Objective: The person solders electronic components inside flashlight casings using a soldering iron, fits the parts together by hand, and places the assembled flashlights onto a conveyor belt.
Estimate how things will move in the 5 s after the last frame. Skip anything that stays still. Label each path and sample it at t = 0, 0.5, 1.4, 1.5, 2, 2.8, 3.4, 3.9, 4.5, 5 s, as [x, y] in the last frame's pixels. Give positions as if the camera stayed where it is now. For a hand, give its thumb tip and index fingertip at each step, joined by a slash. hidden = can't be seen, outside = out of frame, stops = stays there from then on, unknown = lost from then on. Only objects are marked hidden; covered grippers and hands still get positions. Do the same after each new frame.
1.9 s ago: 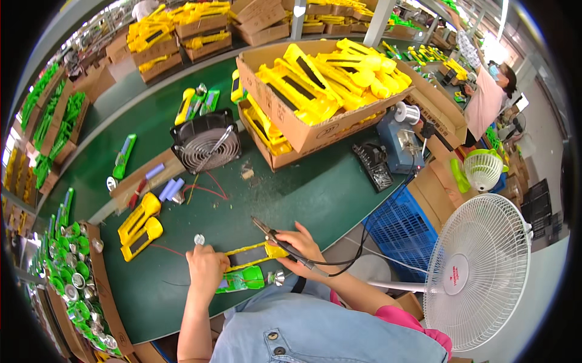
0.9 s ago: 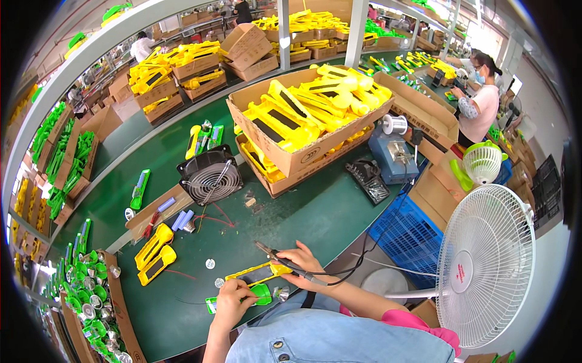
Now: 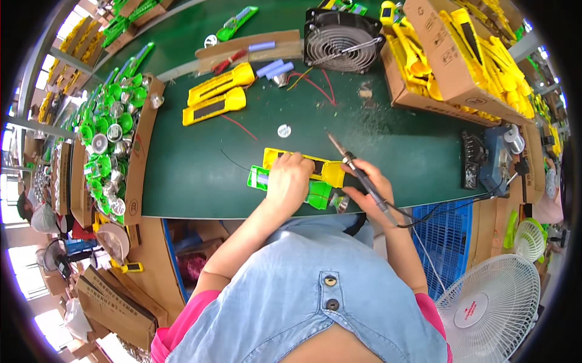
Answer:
soldering iron: [364, 180] [385, 177] [378, 182] [386, 189] [347, 194] [356, 178] [374, 208] [374, 206] [383, 203] [379, 209]
yellow flashlight casing half: [306, 167] [302, 171] [303, 172] [302, 170] [309, 168] [309, 155] stops
green flashlight casing half with electronics: [289, 186] [289, 186] [289, 186] [289, 186] [291, 190] [300, 179] stops
left hand: [310, 172]/[311, 170] [312, 174]/[311, 174] [313, 172]/[312, 173] [312, 171]/[311, 172] [319, 176]/[315, 176] [310, 179]/[308, 176] [307, 185]/[306, 182] [307, 185]/[305, 182] [306, 183]/[305, 180] [287, 200]/[277, 202]
right hand: [349, 190]/[358, 164] [378, 177]/[380, 168] [369, 181]/[370, 175] [374, 187]/[376, 178] [323, 215]/[341, 180] [335, 194]/[351, 156] [363, 207]/[371, 198] [360, 203]/[370, 192] [373, 200]/[380, 190] [367, 205]/[375, 195]

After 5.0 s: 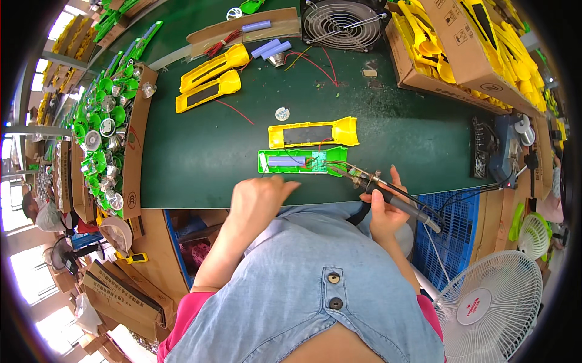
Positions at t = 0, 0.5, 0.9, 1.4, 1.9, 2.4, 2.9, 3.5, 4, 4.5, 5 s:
soldering iron: [387, 195] [384, 197] [384, 195] [382, 192] [394, 191] [415, 178] [416, 171] [423, 176] [422, 171] [456, 185] [518, 42]
yellow flashlight casing half: [313, 134] [313, 134] [313, 134] [313, 134] [313, 134] [309, 128] [307, 139] outside stops
green flashlight casing half with electronics: [303, 162] [303, 162] [303, 162] [303, 162] [303, 162] [303, 162] [315, 157] outside [251, 1] stops
green flashlight casing half with electronics: hidden hidden hidden hidden hidden hidden hidden hidden hidden [66, 111] [272, 165]
left hand: [288, 185]/[278, 188] [305, 175]/[311, 167] [305, 179]/[317, 171] [307, 180]/[316, 171] [308, 179]/[315, 172] [271, 123]/[279, 107] [287, 170]/[271, 152] [247, 14]/[226, 7] [73, 132]/[76, 119] [78, 138]/[72, 120] [275, 177]/[278, 161]
right hand: [374, 191]/[382, 180] [368, 193]/[375, 182] [368, 192]/[377, 181] [370, 189]/[376, 180] [384, 186]/[392, 176] [408, 174]/[417, 163] [411, 161]/[414, 156] [418, 167]/[424, 159] [418, 161]/[423, 153] [453, 175]/[464, 172] [497, 39]/[505, 24]

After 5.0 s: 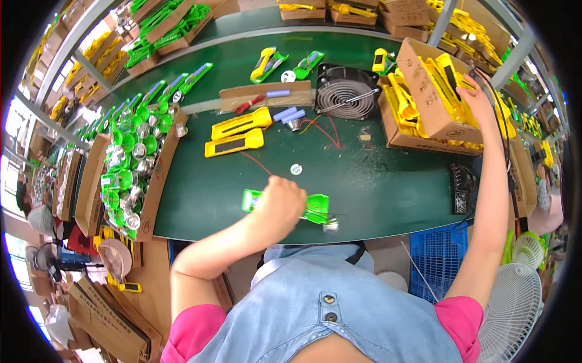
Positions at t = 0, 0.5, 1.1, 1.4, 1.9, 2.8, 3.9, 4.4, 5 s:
soldering iron: [479, 82] [481, 63] [360, 197] [364, 206] [369, 203] [362, 204] [381, 217] [381, 215] [372, 208]
yellow flashlight casing half: [452, 77] [461, 47] [339, 201] [331, 200] [335, 205] [335, 205] [336, 207] [335, 205] [308, 205]
green flashlight casing half with electronics: [286, 204] [295, 215] [299, 219] stops
left hand: [287, 215]/[291, 202] [313, 219]/[318, 215] [322, 226]/[321, 221] [302, 200]/[301, 197] [308, 199]/[310, 198] [307, 200]/[311, 199] [302, 199]/[303, 198] [313, 225]/[319, 220] [316, 206]/[316, 205]
right hand: [462, 87]/[468, 71] [484, 64]/[483, 45] [358, 197]/[356, 184] [354, 209]/[358, 193] [365, 202]/[366, 197] [358, 202]/[358, 199] [366, 224]/[373, 204] [366, 222]/[374, 201] [357, 213]/[361, 198]

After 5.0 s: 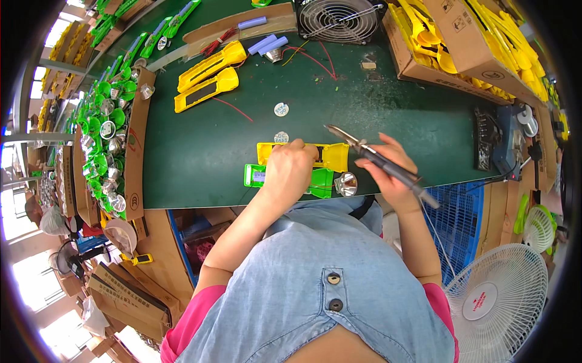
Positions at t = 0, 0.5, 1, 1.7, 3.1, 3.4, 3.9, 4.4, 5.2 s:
soldering iron: [382, 163] [385, 150] [386, 157] [344, 173] [362, 161] [362, 163] [386, 199] [380, 193] [376, 191]
yellow flashlight casing half: [303, 155] [303, 155] [303, 155] [304, 153] [310, 137] stops
green flashlight casing half with electronics: [288, 180] [288, 180] [288, 180] [291, 178] [300, 164] stops
left hand: [312, 157]/[313, 156] [313, 157]/[314, 157] [312, 157]/[313, 158] [306, 159]/[312, 154] [302, 185]/[312, 176] [314, 174]/[317, 166] [315, 172]/[315, 167] [308, 165]/[306, 163] [308, 166]/[305, 164]
right hand: [363, 168]/[367, 150] [373, 150]/[373, 144] [373, 158]/[375, 150] [329, 199]/[339, 157] [341, 177]/[355, 139] [341, 177]/[354, 142] [372, 195]/[379, 185] [366, 192]/[374, 181] [362, 190]/[369, 179]

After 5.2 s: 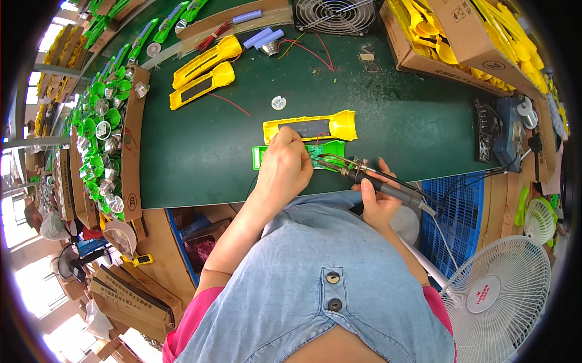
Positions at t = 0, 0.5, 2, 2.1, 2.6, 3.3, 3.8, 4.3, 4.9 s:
soldering iron: [376, 184] [389, 184] [382, 187] [382, 186] [390, 186] [437, 171] [448, 156] [448, 161] [460, 180]
yellow flashlight casing half: [309, 128] [309, 128] [309, 128] [309, 128] [309, 128] [304, 133] [242, 43] outside outside
green flashlight casing half with electronics: [299, 156] [299, 156] [299, 156] [299, 156] [299, 156] [299, 156] [261, 67] outside outside
green flashlight casing half with electronics: [170, 23] [170, 23] [170, 23] [170, 23] [170, 23] [170, 23] [170, 23] [170, 23] outside
left hand: [307, 160]/[304, 158] [306, 158]/[305, 155] [303, 179]/[310, 168] [303, 176]/[311, 167] [303, 176]/[311, 166] [262, 149]/[266, 133] [231, 90]/[207, 76] outside [195, 7]/outside
right hand: [363, 183]/[370, 172] [376, 181]/[382, 171] [370, 185]/[377, 174] [369, 185]/[376, 173] [376, 182]/[381, 171] [431, 164]/[436, 157] [442, 148]/[446, 142] [444, 155]/[448, 150] [457, 173]/[462, 169]

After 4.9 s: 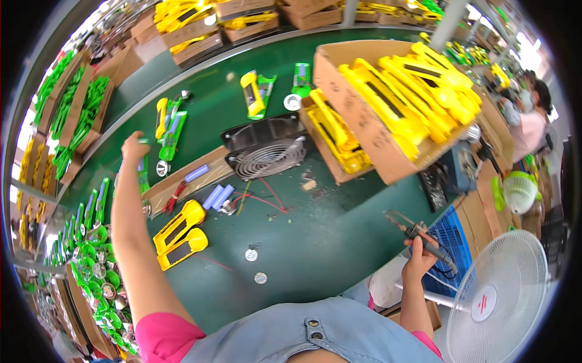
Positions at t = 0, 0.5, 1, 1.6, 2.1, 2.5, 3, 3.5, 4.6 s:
soldering iron: [423, 242] [487, 90] [504, 105] [339, 264] [335, 268] [324, 259] [324, 260] [341, 270] [347, 262]
yellow flashlight casing half: hidden hidden [480, 100] [301, 263] [298, 268] stops
green flashlight casing half with electronics: [143, 168] [189, 260] [274, 302] stops
left hand: [147, 149]/[141, 134] [155, 243]/[148, 240] [266, 307]/[260, 303] [287, 280]/[286, 277] [264, 274]/[266, 272] [264, 272]/[265, 272] [263, 273]/[265, 273] [264, 273]/[264, 273] [300, 289]/[304, 282]
right hand: [418, 238]/[422, 231] [478, 99]/[486, 80] [484, 97]/[478, 80] [331, 268]/[330, 256] [322, 272]/[323, 264] [314, 261]/[312, 255] [313, 264]/[312, 258] [331, 272]/[334, 261] [335, 272]/[336, 251]

